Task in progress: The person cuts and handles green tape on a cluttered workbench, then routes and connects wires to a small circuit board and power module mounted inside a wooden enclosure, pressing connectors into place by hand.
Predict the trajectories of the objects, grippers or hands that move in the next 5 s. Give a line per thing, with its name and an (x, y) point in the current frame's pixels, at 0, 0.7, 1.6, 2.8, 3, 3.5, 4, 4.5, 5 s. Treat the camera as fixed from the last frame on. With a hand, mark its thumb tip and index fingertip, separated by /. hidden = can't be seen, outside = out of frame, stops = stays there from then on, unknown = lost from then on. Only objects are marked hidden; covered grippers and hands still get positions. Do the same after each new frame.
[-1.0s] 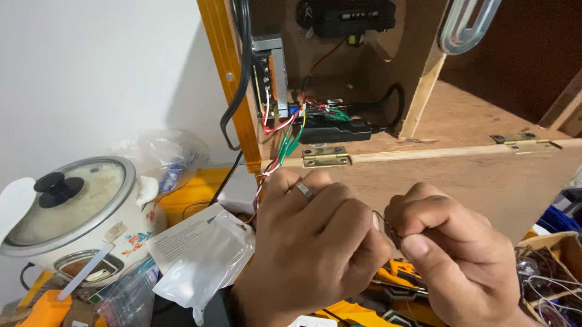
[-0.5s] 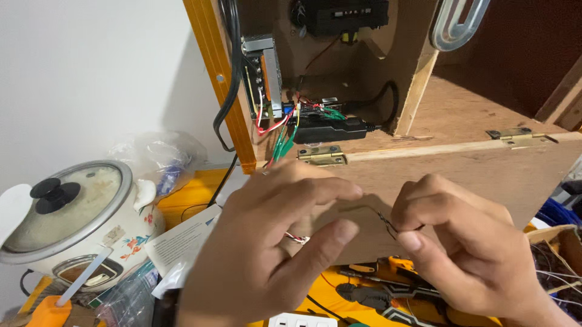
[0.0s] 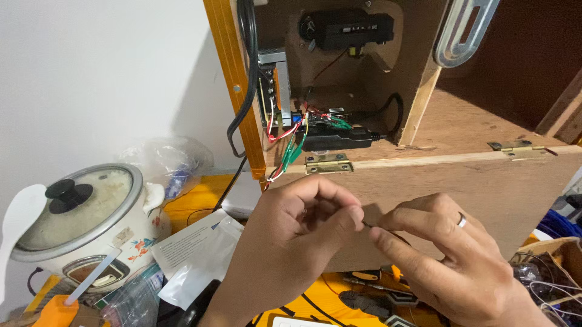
short black twist tie: (369, 226) hidden (381, 232) (394, 215) (409, 223) hidden hidden hidden hidden
green-taped wire harness with white connector: (285, 166) (285, 166) (285, 166) (285, 166) (285, 166) (288, 164) (298, 167) stops
red and black wire bundle with green tape: (336, 122) (336, 122) (336, 122) (336, 122) (336, 122) (336, 122) (327, 97) (338, 107) (325, 73)
left hand: (359, 214)/(359, 216) (379, 231)/(393, 225) (365, 253)/(359, 263) (386, 228)/(373, 221) (319, 179)/(304, 177) (273, 149)/(267, 144) (308, 179)/(292, 166) (309, 181)/(290, 165) (310, 186)/(290, 170)
right hand: (386, 252)/(378, 231) (404, 215)/(388, 211) (393, 217)/(384, 229) (422, 200)/(414, 196) (444, 190)/(441, 185) (367, 145)/(373, 129) (334, 111)/(335, 99) (351, 118)/(354, 97) (331, 86)/(340, 72)

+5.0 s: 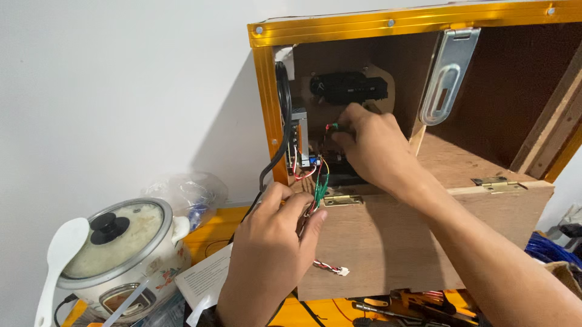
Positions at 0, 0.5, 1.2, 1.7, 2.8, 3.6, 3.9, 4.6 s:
red and black wire bundle with green tape: (333, 127) (339, 127) (337, 129) (333, 139) (323, 144) (313, 148) (320, 147) (322, 150)
left hand: (325, 216)/(309, 203) (329, 218)/(315, 205) (329, 218)/(317, 198) (329, 216)/(315, 203) (329, 213)/(315, 202) (327, 219)/(312, 188) (328, 221)/(312, 195) (329, 221)/(313, 198)
right hand: (338, 136)/(344, 125) (331, 144)/(327, 137) (342, 147)/(351, 146) (347, 147)/(341, 144) (328, 163)/(332, 149) (326, 159)/(317, 149) (331, 168)/(325, 149) (332, 162)/(326, 147)

